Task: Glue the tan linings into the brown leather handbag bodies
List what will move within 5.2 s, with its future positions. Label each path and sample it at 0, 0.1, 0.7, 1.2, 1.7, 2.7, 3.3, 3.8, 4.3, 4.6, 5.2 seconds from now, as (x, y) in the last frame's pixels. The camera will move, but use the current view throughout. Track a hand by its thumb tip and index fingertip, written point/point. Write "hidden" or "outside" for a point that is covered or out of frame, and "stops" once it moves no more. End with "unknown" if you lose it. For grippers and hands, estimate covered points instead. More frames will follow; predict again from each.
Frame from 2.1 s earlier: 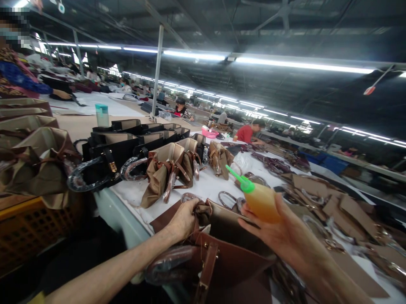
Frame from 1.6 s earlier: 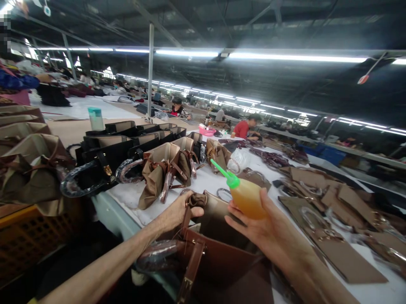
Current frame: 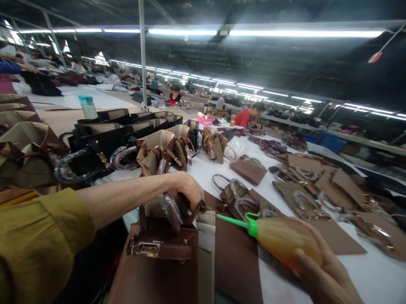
glue squeeze bottle with green nozzle: (282, 239) (279, 239) (264, 235) (263, 243) (259, 242) (249, 233) (245, 236) (245, 239) (241, 252) (239, 260) (232, 288)
brown leather handbag with gold clasp: (165, 258) (165, 259) (159, 261) (156, 265) (158, 262) (159, 257) stops
left hand: (194, 212)/(200, 205) (194, 210)/(201, 205) (192, 212)/(199, 205) (182, 221)/(185, 222) stops
right hand: (288, 242)/(289, 219) (283, 242)/(288, 220) (265, 246)/(272, 218) (265, 258)/(268, 227) (262, 254)/(266, 225) (252, 240)/(255, 219) (249, 243)/(253, 221) (248, 244)/(251, 224) (244, 260)/(245, 236) (241, 268)/(243, 242) (234, 299)/(233, 267)

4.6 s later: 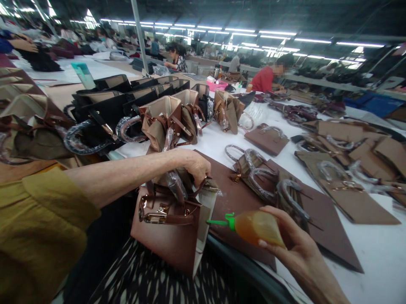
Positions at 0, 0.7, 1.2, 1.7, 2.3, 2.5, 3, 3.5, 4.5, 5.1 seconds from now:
glue squeeze bottle with green nozzle: (255, 227) (246, 250) (259, 257) (281, 223) (256, 201) (253, 200) (253, 207) (253, 210) (256, 223) (254, 243)
brown leather handbag with gold clasp: (173, 221) (173, 221) (168, 222) (182, 186) (183, 196) (181, 195) (179, 204) (177, 206) (175, 212) (173, 215)
left hand: (195, 187)/(199, 189) (196, 188)/(199, 189) (195, 193)/(197, 191) (211, 161)/(217, 162) (195, 186)/(206, 180) (196, 183)/(206, 178) (196, 192)/(203, 187) (192, 199)/(203, 189) (191, 200)/(201, 194) (182, 208)/(200, 195)
right hand: (258, 235)/(260, 211) (249, 259)/(248, 232) (267, 257)/(261, 234) (293, 222)/(285, 207) (259, 205)/(264, 193) (256, 201)/(261, 191) (257, 207)/(260, 196) (256, 211)/(260, 201) (262, 221)/(259, 210) (263, 241)/(255, 226)

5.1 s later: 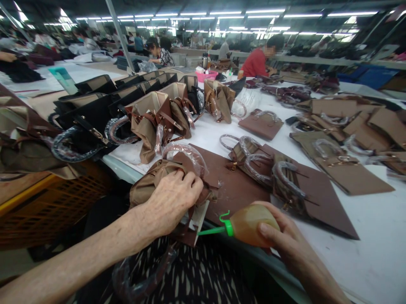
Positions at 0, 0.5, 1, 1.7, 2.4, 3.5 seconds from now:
glue squeeze bottle with green nozzle: (251, 225) (256, 233) (254, 235) (258, 245) (248, 208) (249, 206)
left hand: (177, 201)/(194, 187) (182, 197)/(195, 186) (181, 199)/(195, 186) (184, 194)/(195, 184) (185, 190)/(195, 183) (181, 194)/(193, 185)
right hand: (258, 222)/(251, 210) (261, 225)/(254, 219) (260, 226)/(250, 226) (265, 238)/(261, 221) (250, 212)/(256, 197) (252, 204)/(256, 196)

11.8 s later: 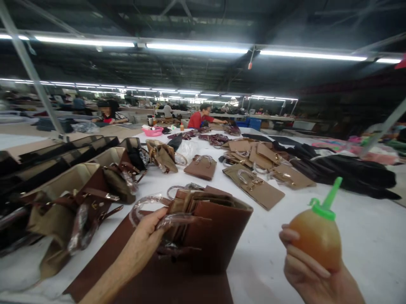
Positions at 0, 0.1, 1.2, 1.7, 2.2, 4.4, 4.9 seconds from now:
glue squeeze bottle with green nozzle: (315, 238) (291, 225) (216, 179) (220, 179) (213, 179) hidden hidden
brown leather handbag with tan lining: (204, 230) (191, 236) hidden (182, 247) (158, 283) (114, 255) (74, 300)
left hand: (172, 223)/(177, 218) (151, 238)/(157, 228) unknown
right hand: (297, 242)/(295, 228) (279, 232)/(274, 218) (227, 177)/(210, 179) (221, 179)/(210, 176) (219, 180)/(202, 179) unknown

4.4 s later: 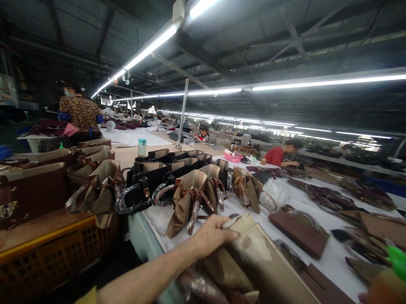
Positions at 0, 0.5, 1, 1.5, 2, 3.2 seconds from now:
brown leather handbag with tan lining: (244, 270) (206, 277) outside outside outside (227, 287)
left hand: (241, 240)/(239, 240) (225, 262)/(227, 258) (222, 265)/(224, 262) (222, 273)/(222, 270) (222, 274)/(221, 273) (250, 242)/(254, 244)

